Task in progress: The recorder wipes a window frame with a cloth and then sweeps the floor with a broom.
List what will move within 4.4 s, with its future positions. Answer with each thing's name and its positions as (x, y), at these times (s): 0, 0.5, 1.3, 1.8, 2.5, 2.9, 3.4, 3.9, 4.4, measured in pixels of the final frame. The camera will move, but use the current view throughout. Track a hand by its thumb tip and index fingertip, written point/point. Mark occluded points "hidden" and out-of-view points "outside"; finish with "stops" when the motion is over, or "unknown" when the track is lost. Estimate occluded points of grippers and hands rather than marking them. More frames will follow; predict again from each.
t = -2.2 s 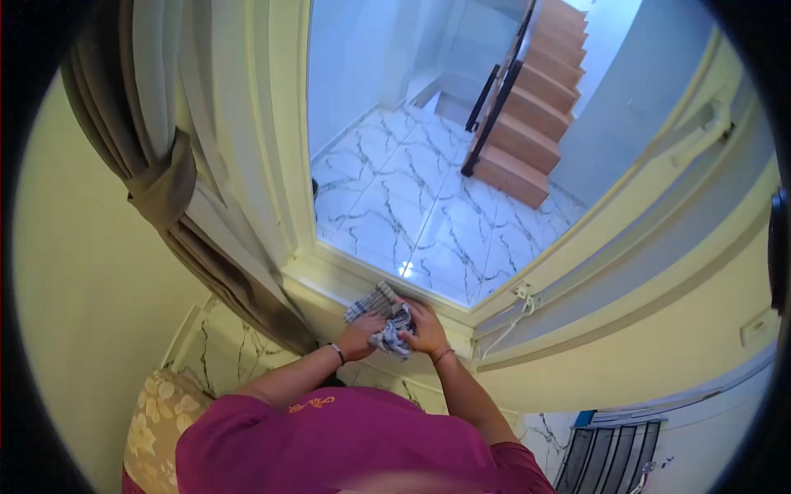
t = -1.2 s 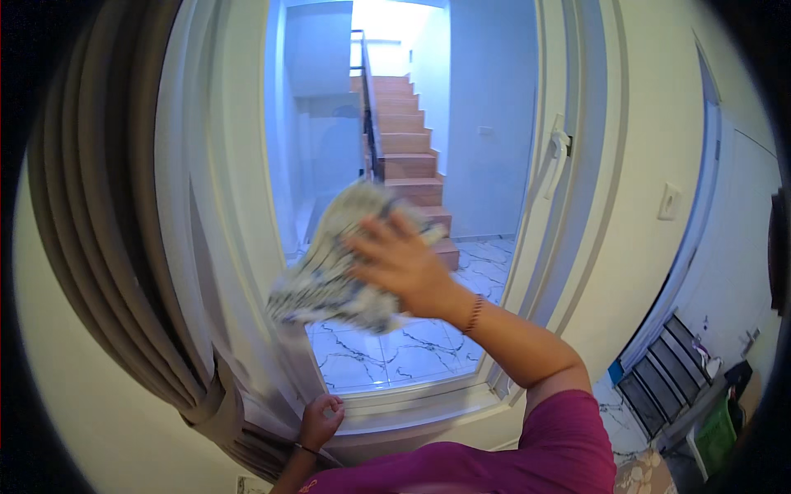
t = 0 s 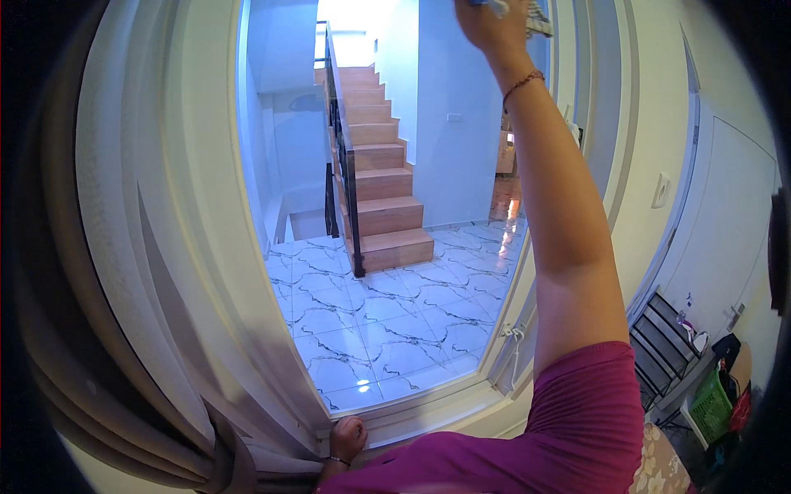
blue and white checkered cloth: (509, 12) (509, 25) (481, 49) (501, 60) (465, 81) (410, 276) (425, 425) (420, 430) (409, 437)
right hand: outside (454, 3)/outside (460, 42)/(463, 24) (466, 51)/(480, 20) (459, 71)/(463, 54) (420, 280)/(429, 277) (432, 428)/(431, 422) (425, 435)/(411, 421) (419, 438)/(398, 432)

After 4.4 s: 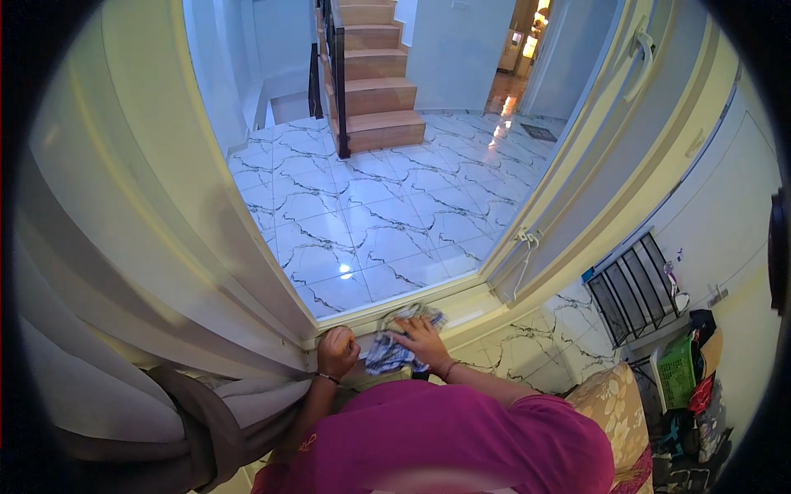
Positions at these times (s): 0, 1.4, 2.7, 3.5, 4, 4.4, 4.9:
blue and white checkered cloth: (400, 340) (423, 329) (416, 315) (517, 14) outside hidden hidden
left hand: (352, 343)/(350, 342) (351, 342)/(349, 340) (410, 331)/(394, 320) outside outside unknown
right hand: (411, 342)/(390, 335) (431, 335)/(415, 324) (439, 314)/(428, 298) (437, 323)/(429, 308) stops

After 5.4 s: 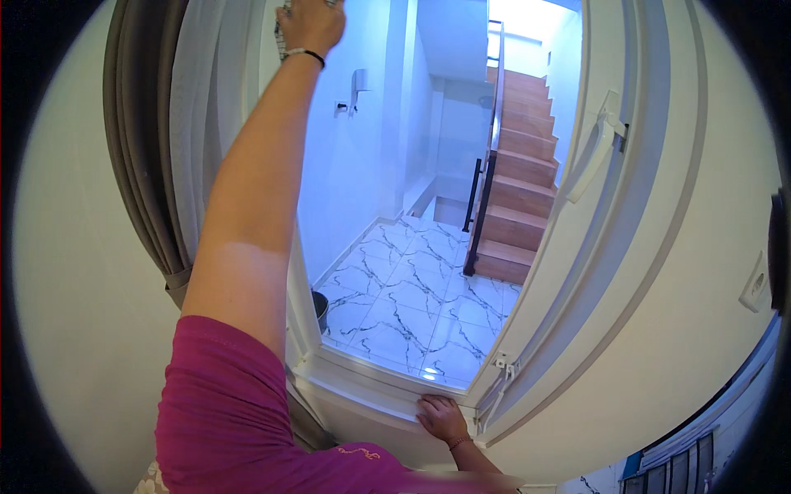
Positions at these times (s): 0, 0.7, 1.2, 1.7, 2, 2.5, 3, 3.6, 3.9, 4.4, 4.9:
blue and white checkered cloth: (287, 27) (337, 82) (362, 39) (315, 35) (484, 205) (378, 80) (389, 103) (422, 394) (327, 326) (350, 368) (396, 411)
left hand: outside (347, 119)/(350, 91) (410, 16)/outside (364, 15)/outside (458, 219)/(504, 230) (473, 42)/(474, 13) (491, 91)/(504, 59) (406, 400)/(428, 396) (351, 352)/(352, 335) (351, 392)/(355, 373) (384, 422)/(394, 406)
right hand: (419, 415)/(422, 403) (423, 415)/(423, 404) (423, 416)/(423, 404) (419, 414)/(420, 403) (418, 419)/(423, 403) (418, 418)/(423, 402) (416, 421)/(422, 404) (409, 440)/(418, 411) (408, 436)/(418, 411) unknown

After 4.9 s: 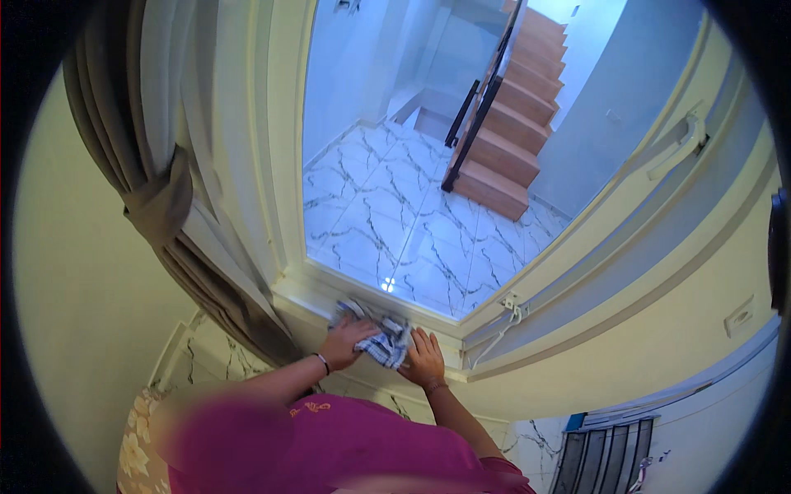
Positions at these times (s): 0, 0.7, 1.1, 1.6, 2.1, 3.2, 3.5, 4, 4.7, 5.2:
blue and white checkered cloth: (377, 336) (531, 195) (388, 79) outside outside (679, 14) outside outside (400, 6) outside
left hand: (364, 348)/(375, 331) (345, 309)/(346, 275) (345, 317)/(351, 285) stops
right hand: (395, 364)/(406, 338) (507, 206)/(533, 175) (384, 98)/(345, 80) outside outside outside (442, 5)/outside (447, 5)/outside (414, 16)/outside outside

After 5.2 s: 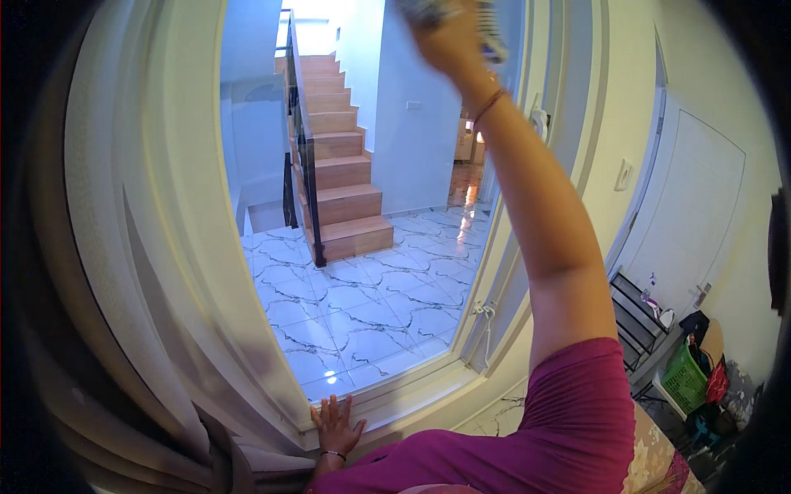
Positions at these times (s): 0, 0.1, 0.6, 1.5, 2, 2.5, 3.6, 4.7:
blue and white checkered cloth: (455, 17) (306, 89) (520, 40) (418, 180) (389, 423) (408, 410) (426, 395) (444, 385)
right hand: (393, 21)/(393, 2) (313, 124)/(281, 101) outside (405, 177)/(407, 141) (392, 436)/(379, 421) (404, 423)/(402, 409) (421, 413)/(420, 392) (432, 406)/(435, 380)

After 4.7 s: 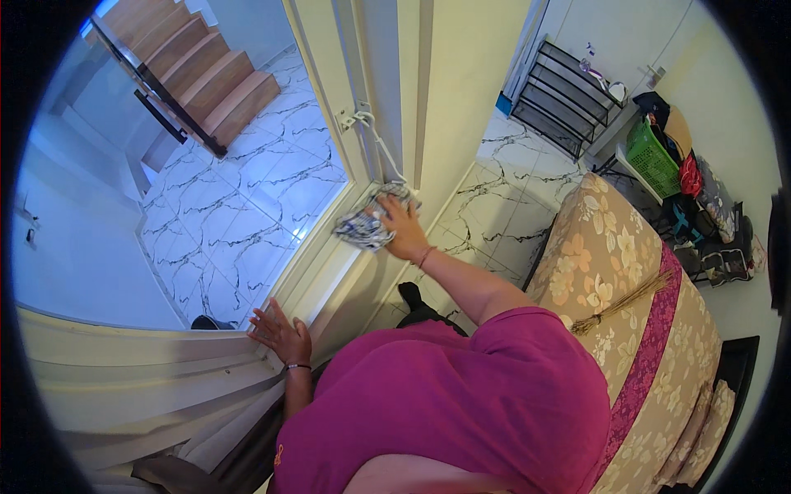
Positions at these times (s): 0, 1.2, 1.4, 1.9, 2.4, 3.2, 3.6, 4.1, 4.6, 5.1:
blue and white checkered cloth: (374, 217) (375, 225) (365, 250) (363, 251) (340, 286) (358, 206) (355, 104) outside (221, 60) hidden
left hand: (292, 322)/(268, 300) (293, 326)/(267, 306) (289, 324)/(264, 307) (344, 306)/(312, 302) (405, 355)/(382, 360) (329, 346)/(313, 340) (308, 313)/(279, 301) (313, 312)/(279, 302) stops
right hand: (373, 246)/(361, 217) (383, 246)/(368, 228) (375, 262)/(359, 250) (373, 257)/(350, 249) (353, 287)/(325, 291) (365, 216)/(357, 215) (333, 126)/(329, 96) (201, 21)/outside (201, 103)/(183, 51) unknown

